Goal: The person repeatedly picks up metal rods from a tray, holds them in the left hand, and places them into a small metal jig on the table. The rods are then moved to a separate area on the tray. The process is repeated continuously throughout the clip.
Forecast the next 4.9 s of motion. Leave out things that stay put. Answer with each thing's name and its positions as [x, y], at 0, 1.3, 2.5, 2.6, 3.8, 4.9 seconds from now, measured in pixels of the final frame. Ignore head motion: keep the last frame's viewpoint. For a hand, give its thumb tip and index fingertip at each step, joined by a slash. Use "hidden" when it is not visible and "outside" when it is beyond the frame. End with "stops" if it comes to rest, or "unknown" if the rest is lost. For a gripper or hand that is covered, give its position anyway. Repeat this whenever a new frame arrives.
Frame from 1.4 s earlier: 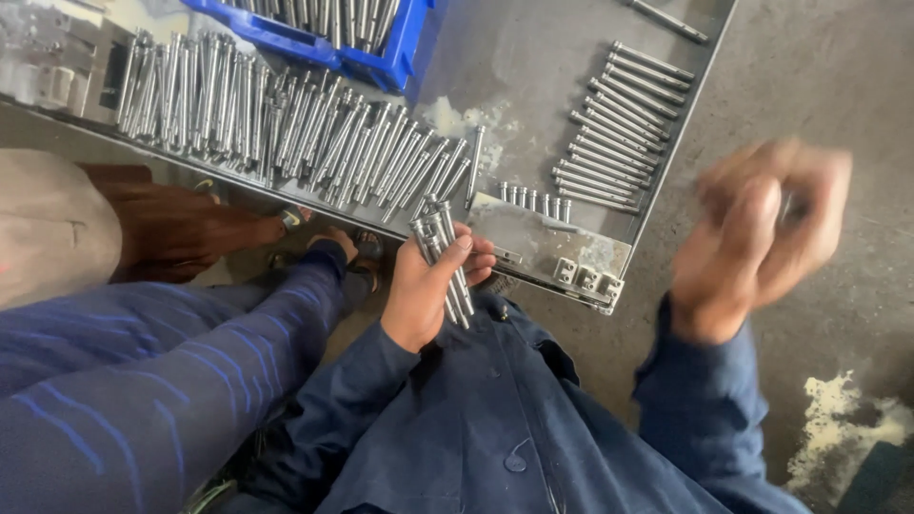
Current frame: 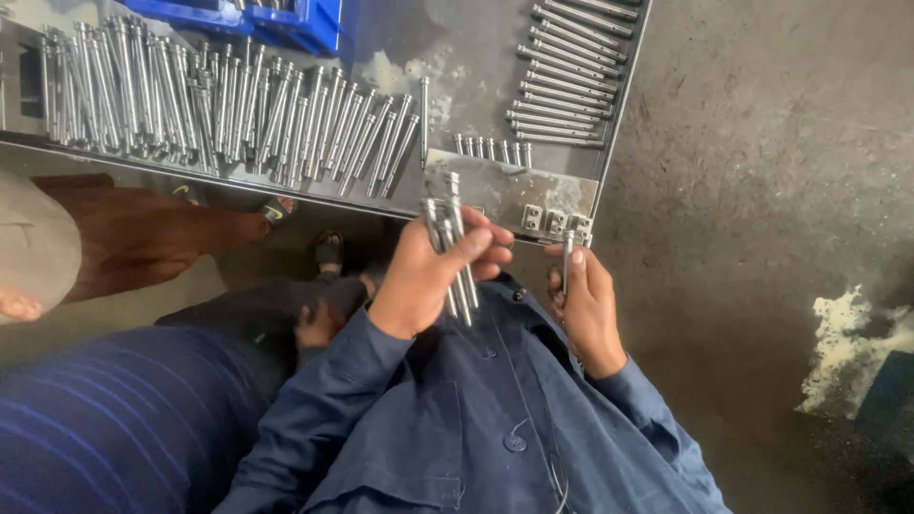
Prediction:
bunch of steel rods: [451, 254] [371, 204] [406, 206] [412, 204] [428, 233] [378, 213]
steel rod with head: [567, 263] [571, 266] [565, 255] [566, 253] [561, 178] outside
left hand: [491, 235]/[489, 222] [388, 170]/[391, 166] [439, 175]/[438, 171] [459, 189]/[456, 184] [445, 223]/[453, 217] [385, 182]/[390, 171]
right hand: [578, 255]/[546, 253] [593, 250]/[556, 281] [564, 248]/[532, 263] [564, 248]/[532, 264] [559, 171]/[562, 168] outside

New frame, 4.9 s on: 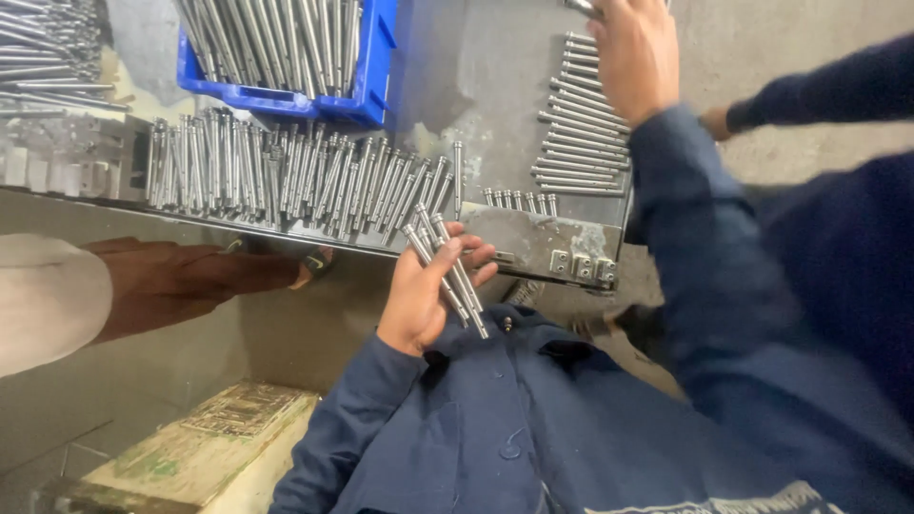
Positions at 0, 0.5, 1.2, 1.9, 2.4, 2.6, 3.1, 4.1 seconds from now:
bunch of steel rods: [447, 270] [441, 264] [479, 265] [487, 260] [482, 259] [484, 264] [507, 281] [501, 289]
steel rod with head: [588, 9] [602, 36] [606, 44] stops
steel rod with head: hidden hidden hidden hidden hidden hidden [538, 288] [580, 293]
left hand: [454, 242]/[457, 233] [454, 239]/[458, 229] [506, 232]/[506, 215] [510, 236]/[519, 209] [504, 236]/[513, 210] [509, 240]/[518, 210] [550, 272]/[555, 246] [532, 264]/[539, 266]
right hand: [599, 31]/[597, 15] [622, 34]/[622, 41] [493, 211]/[483, 202] unknown

